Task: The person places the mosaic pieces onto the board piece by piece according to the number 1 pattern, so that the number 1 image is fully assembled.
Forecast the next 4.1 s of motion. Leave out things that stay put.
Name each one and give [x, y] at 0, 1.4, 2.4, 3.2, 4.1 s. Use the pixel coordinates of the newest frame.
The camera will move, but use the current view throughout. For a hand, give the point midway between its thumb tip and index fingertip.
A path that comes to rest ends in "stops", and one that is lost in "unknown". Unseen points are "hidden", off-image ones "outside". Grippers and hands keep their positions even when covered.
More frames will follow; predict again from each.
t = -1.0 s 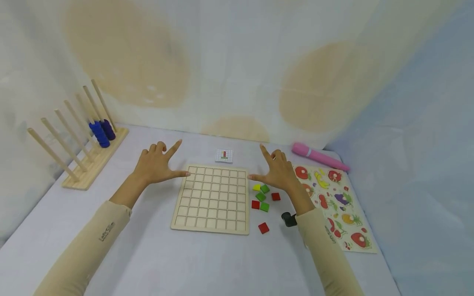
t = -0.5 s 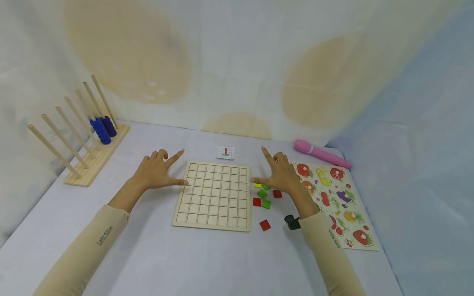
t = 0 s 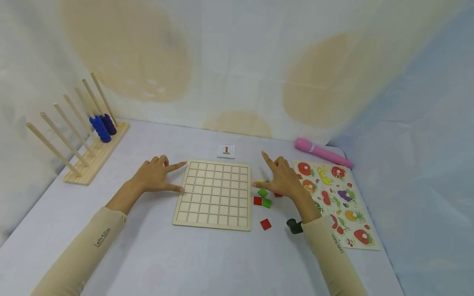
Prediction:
yellow square tile: [259, 184] [259, 184] [258, 183] [252, 180] [232, 176]
right hand: [259, 168] [258, 181] [261, 185] [255, 180] [234, 177]

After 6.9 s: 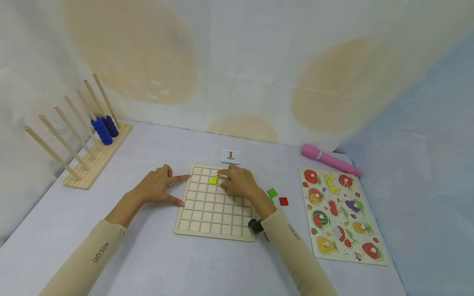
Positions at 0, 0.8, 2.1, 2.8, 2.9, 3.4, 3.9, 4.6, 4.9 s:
red square tile: [262, 209] [262, 209] [262, 209] [262, 209] [262, 209] [262, 209] [262, 209] [261, 206] [254, 200]
right hand: [220, 179] [234, 180] [257, 189] [263, 197] [264, 198] [264, 205] [263, 212] [261, 208] [255, 202]

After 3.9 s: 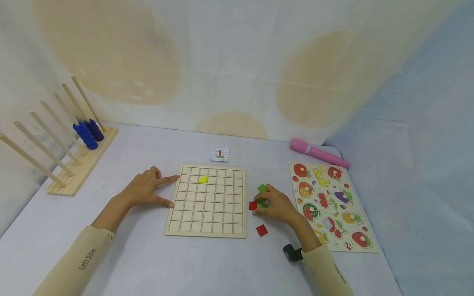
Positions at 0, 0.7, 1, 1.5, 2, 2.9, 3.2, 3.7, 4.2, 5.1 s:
red square tile: [253, 206] [252, 203] [245, 197] [232, 191] [225, 185] [212, 180] stops
right hand: [254, 208] [253, 205] [245, 199] [234, 193] [226, 186] [214, 181] [213, 181] [214, 181] [215, 181] [230, 184]

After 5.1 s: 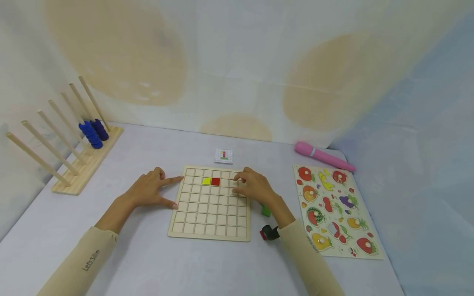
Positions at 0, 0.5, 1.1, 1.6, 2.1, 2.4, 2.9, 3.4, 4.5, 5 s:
red square tile: [278, 199] [278, 199] [278, 199] [278, 199] [278, 200] [278, 199] [266, 193] [251, 192] [225, 190] [215, 189]
right hand: [234, 186] [250, 189] [271, 196] [278, 200] [279, 201] [278, 201] [266, 195] [251, 194] [226, 192] [217, 190]

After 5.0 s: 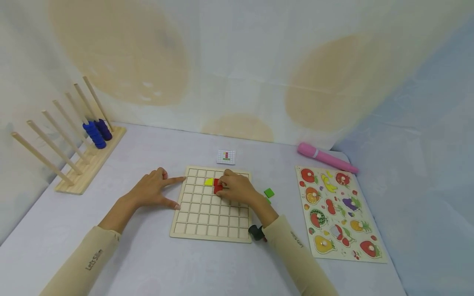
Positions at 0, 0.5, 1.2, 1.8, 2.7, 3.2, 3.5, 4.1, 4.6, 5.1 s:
red square tile: [268, 235] [268, 235] [268, 235] [268, 235] [268, 235] [268, 235] [268, 235] [266, 235] [254, 220] [238, 210]
right hand: [219, 191] [218, 193] [229, 196] [245, 202] [264, 222] [266, 232] [268, 236] [267, 236] [255, 222] [239, 212]

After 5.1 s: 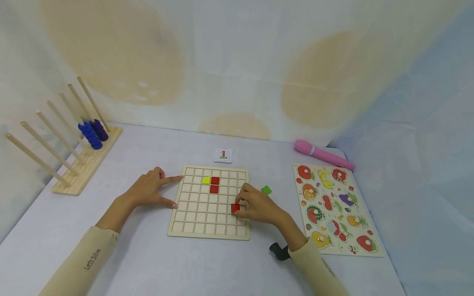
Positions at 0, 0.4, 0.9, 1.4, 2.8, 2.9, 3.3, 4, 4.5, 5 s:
red square tile: [236, 208] [225, 201] [216, 198] stops
right hand: [236, 210] [225, 203] [217, 198] [215, 199] [242, 196] [246, 196] [260, 194] [268, 191] stops

